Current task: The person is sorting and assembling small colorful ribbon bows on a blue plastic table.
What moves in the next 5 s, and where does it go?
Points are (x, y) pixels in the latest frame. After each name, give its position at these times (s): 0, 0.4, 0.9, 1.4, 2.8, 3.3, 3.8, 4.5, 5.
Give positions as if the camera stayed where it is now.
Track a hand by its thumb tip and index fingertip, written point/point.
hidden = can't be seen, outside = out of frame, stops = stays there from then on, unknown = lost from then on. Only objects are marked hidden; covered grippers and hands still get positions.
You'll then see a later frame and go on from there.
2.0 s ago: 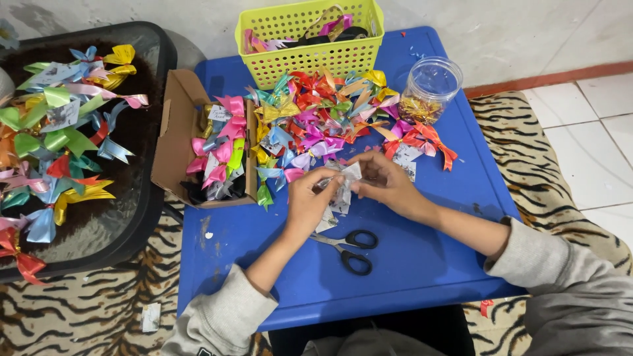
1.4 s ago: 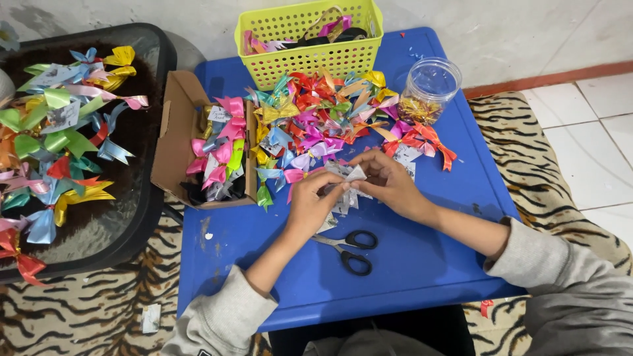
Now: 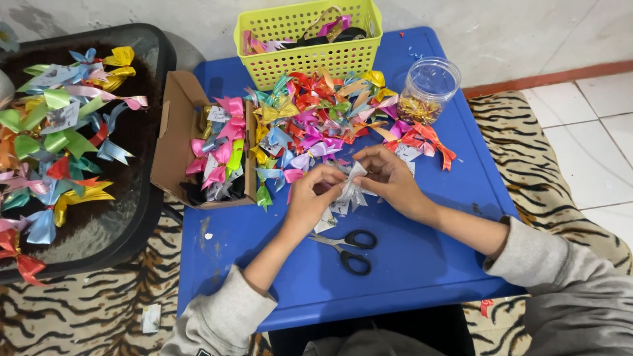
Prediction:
silver-white ribbon: (352, 182) (355, 181) (353, 183) (351, 179) (319, 157) (325, 166) (357, 173) (346, 162) (343, 174)
left hand: (345, 188)/(346, 178) (351, 190)/(350, 185) (349, 189)/(347, 182) (351, 187)/(347, 181) (307, 162)/(310, 158) (300, 158)/(303, 155) (336, 179)/(337, 171) (337, 178)/(327, 175) (359, 194)/(345, 175)
right hand: (356, 182)/(358, 158) (352, 184)/(355, 159) (354, 186)/(355, 163) (348, 197)/(347, 159) (372, 158)/(357, 149) (368, 176)/(362, 187) (365, 185)/(360, 181) (367, 184)/(366, 181) (354, 191)/(359, 185)

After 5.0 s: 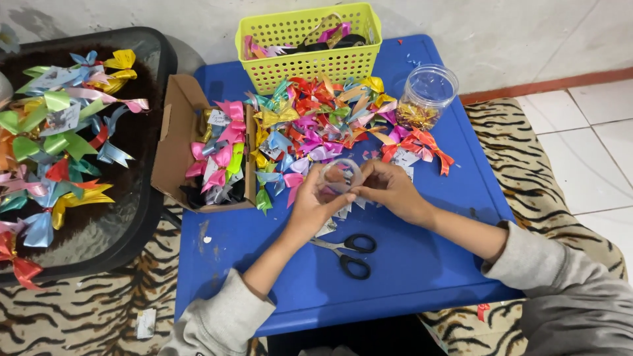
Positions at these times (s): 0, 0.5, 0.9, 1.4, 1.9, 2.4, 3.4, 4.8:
silver-white ribbon: (341, 176) (334, 178) (335, 180) (338, 177) (336, 184) (336, 181) (336, 184) (349, 188)
left hand: (358, 195)/(343, 177) (348, 195)/(343, 183) (353, 194)/(347, 181) (349, 196)/(347, 188) (345, 206)/(344, 195) (345, 205)/(344, 191) (348, 209)/(345, 194) (345, 200)/(349, 191)
right hand: (352, 193)/(357, 186) (353, 191)/(349, 175) (351, 191)/(349, 175) (353, 190)/(353, 172) (351, 200)/(348, 174) (351, 198)/(346, 174) (352, 201)/(346, 177) (363, 177)/(355, 188)

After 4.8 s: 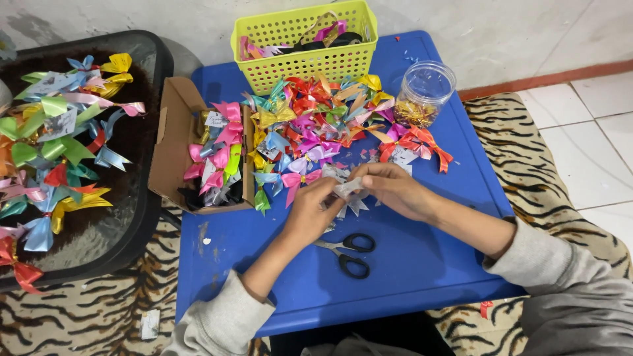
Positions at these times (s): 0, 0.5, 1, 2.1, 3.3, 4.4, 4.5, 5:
silver-white ribbon: (347, 189) (348, 194) (345, 204) (347, 196) (347, 201) (353, 204) (354, 204) (356, 209)
left hand: (344, 200)/(347, 192) (343, 194)/(348, 192) (343, 200)/(347, 196) (337, 192)/(337, 191) (342, 199)/(347, 195) (346, 214)/(351, 192) (351, 207)/(351, 190) (347, 204)/(350, 199)
right hand: (360, 177)/(352, 189) (355, 185)/(351, 193) (350, 195)/(351, 193) (355, 213)/(357, 205) (353, 197)/(352, 193) (356, 197)/(356, 191) (357, 197)/(356, 190) (356, 201)/(354, 195)

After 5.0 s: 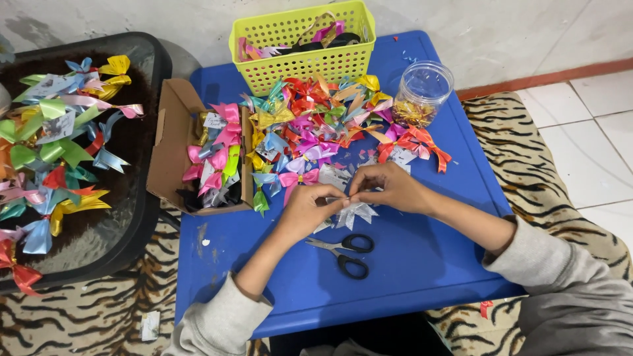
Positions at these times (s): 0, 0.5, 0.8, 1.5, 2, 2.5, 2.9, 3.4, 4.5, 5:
silver-white ribbon: (353, 210) (354, 211) (348, 194) (347, 192) (348, 194) (349, 198) (348, 198) (348, 201) (351, 193) (350, 194)
left hand: (344, 205)/(347, 200) (344, 204)/(347, 203) (341, 191)/(343, 191) (341, 189)/(344, 190) (343, 191)/(347, 193) (342, 194)/(346, 194) (342, 196)/(347, 195) (346, 198)/(345, 192) stops
right hand: (353, 202)/(351, 196) (352, 201)/(350, 195) (351, 202)/(342, 168) (344, 208)/(339, 183) (351, 194)/(351, 187) (352, 192)/(350, 186) (352, 194)/(350, 187) (351, 193)/(350, 187) (427, 73)/(424, 72) (420, 95)/(411, 95)

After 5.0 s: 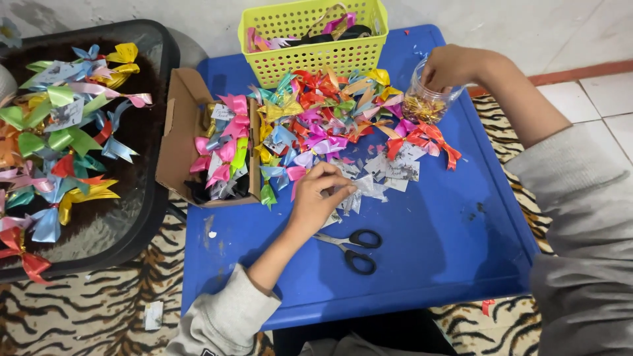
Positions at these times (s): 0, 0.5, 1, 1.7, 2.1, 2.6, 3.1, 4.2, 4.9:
silver-white ribbon: (360, 190) (360, 190) (360, 190) (362, 191) (362, 190) (362, 190) (363, 190) (341, 170) (348, 178)
gold twist tie: hidden hidden hidden (429, 75) (429, 72) (431, 73) (431, 77) (354, 177) (347, 177)
left hand: (353, 191)/(353, 187) (354, 191)/(354, 186) (354, 192)/(354, 187) (355, 191)/(355, 187) (355, 191)/(355, 186) (356, 191)/(356, 187) (356, 192)/(355, 187) (333, 167)/(332, 164) (344, 177)/(341, 174)
right hand: (433, 91)/(424, 90) (425, 97)/(416, 100) (417, 104)/(420, 93) (434, 78)/(433, 81) (435, 77)/(435, 76) (433, 76)/(434, 74) (439, 74)/(435, 76) (365, 184)/(360, 178) (354, 187)/(353, 174)

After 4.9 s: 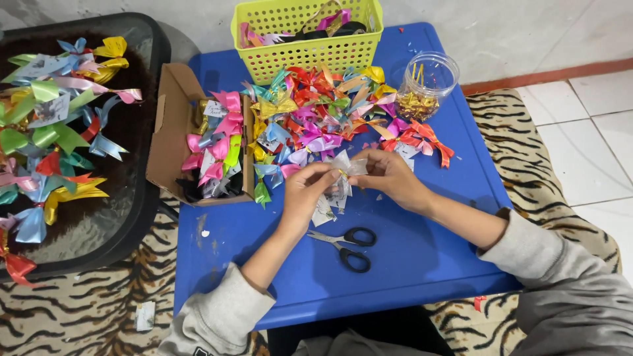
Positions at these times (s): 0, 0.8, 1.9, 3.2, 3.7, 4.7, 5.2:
gold twist tie: (342, 173) (343, 177) (345, 179) (342, 173) (344, 176) (340, 175) (330, 166)

